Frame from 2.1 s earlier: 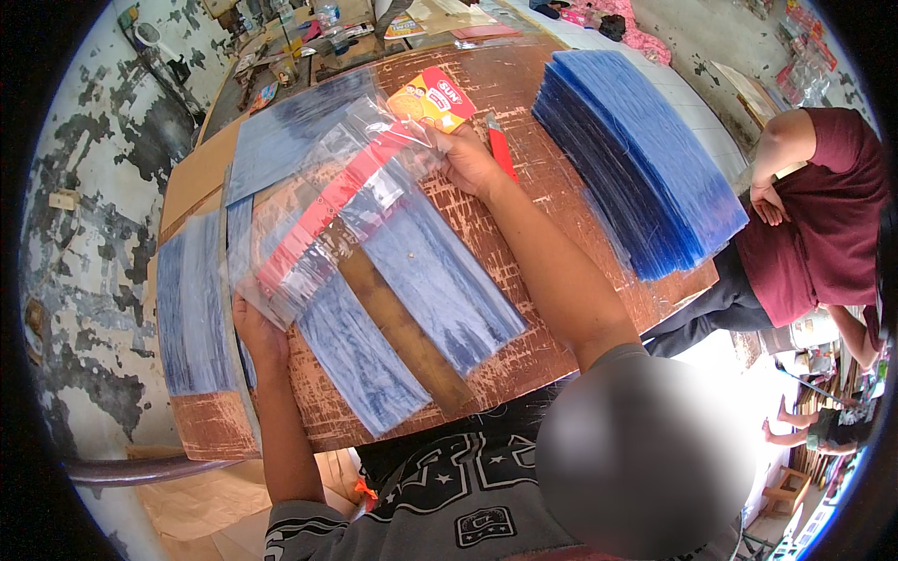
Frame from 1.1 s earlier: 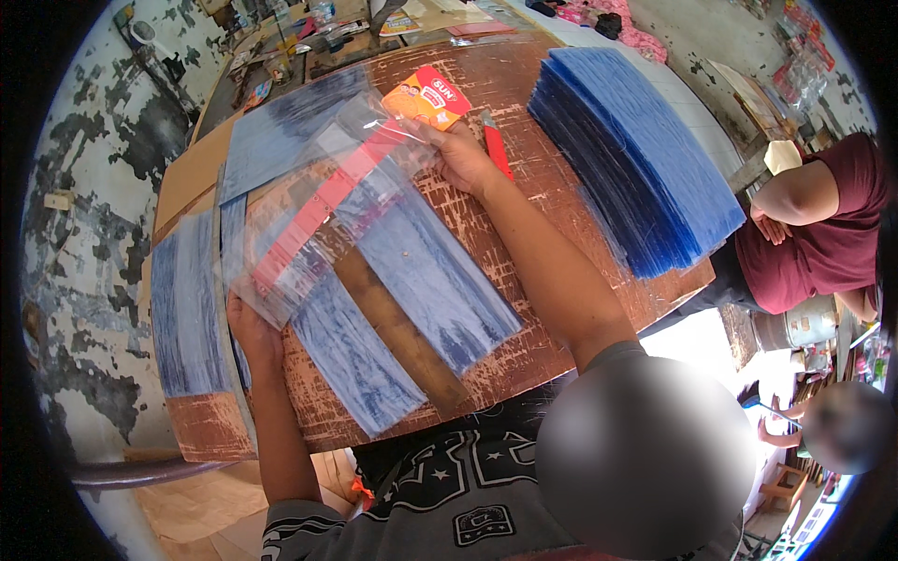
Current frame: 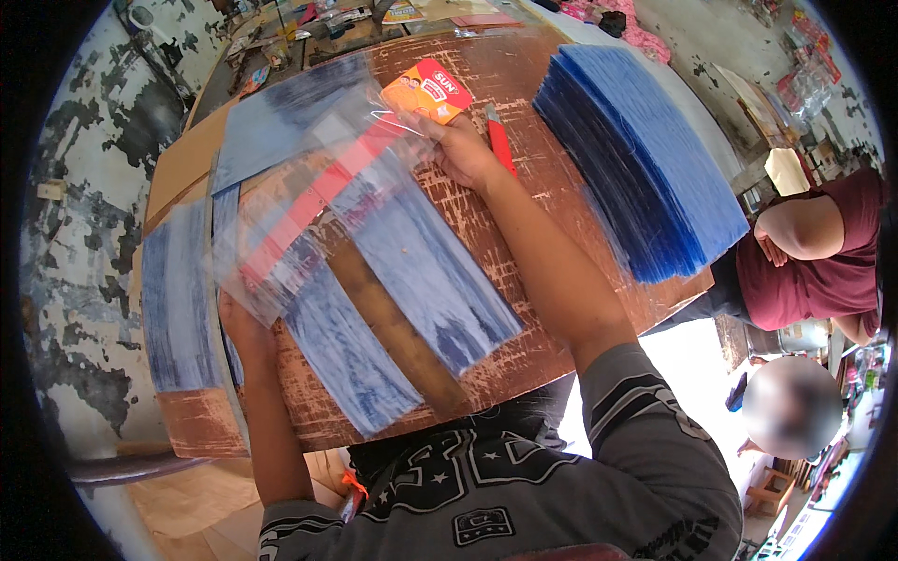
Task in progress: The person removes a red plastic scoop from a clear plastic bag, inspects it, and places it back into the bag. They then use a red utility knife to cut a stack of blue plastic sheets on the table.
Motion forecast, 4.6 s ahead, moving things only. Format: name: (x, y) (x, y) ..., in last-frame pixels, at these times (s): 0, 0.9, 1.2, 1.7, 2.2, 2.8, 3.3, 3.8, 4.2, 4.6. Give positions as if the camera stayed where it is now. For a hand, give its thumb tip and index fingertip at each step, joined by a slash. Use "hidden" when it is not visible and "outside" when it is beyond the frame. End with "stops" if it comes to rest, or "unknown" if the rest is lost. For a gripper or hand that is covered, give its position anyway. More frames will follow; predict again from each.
left hand: (240, 274)/(241, 259) (234, 272)/(241, 258) (235, 273)/(244, 259) (241, 276)/(246, 262) (238, 272)/(246, 258) (236, 274)/(247, 264) (239, 274)/(245, 261) (236, 275)/(244, 263) (235, 274)/(243, 262) (215, 284)/(228, 274)
right hand: (414, 117)/(403, 111) (412, 119)/(403, 109) (413, 119)/(404, 110) (411, 120)/(403, 112) (414, 120)/(406, 112) (411, 122)/(404, 115) (410, 121)/(402, 113) (411, 122)/(402, 112) (410, 123)/(400, 118) (437, 83)/(421, 87)

